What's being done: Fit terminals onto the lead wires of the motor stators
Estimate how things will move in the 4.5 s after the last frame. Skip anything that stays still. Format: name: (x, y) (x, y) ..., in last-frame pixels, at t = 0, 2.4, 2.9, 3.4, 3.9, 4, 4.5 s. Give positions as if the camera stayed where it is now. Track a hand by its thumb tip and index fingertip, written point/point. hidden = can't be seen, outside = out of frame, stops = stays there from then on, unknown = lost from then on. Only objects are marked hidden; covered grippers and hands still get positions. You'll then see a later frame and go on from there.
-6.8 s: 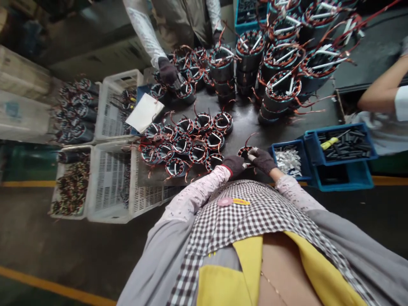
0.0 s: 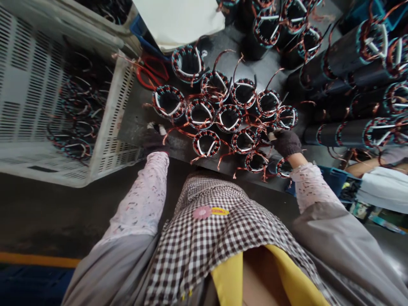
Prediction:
right hand: (268, 135)/(269, 137) (242, 95)/(246, 96) (237, 103)/(240, 99) (230, 122)/(234, 117) (245, 145)/(248, 142) (245, 146)/(248, 144) (223, 146)/(225, 139)

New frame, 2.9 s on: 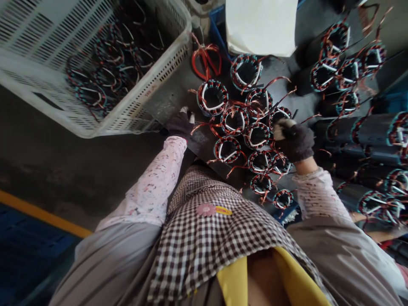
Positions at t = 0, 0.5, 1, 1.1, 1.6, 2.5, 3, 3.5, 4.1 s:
right hand: (273, 129)/(274, 125) (257, 141)/(260, 137) (261, 167)/(263, 164) (260, 167)/(262, 166) (245, 161)/(246, 154) (228, 142)/(232, 138) (233, 127)/(237, 127) unknown

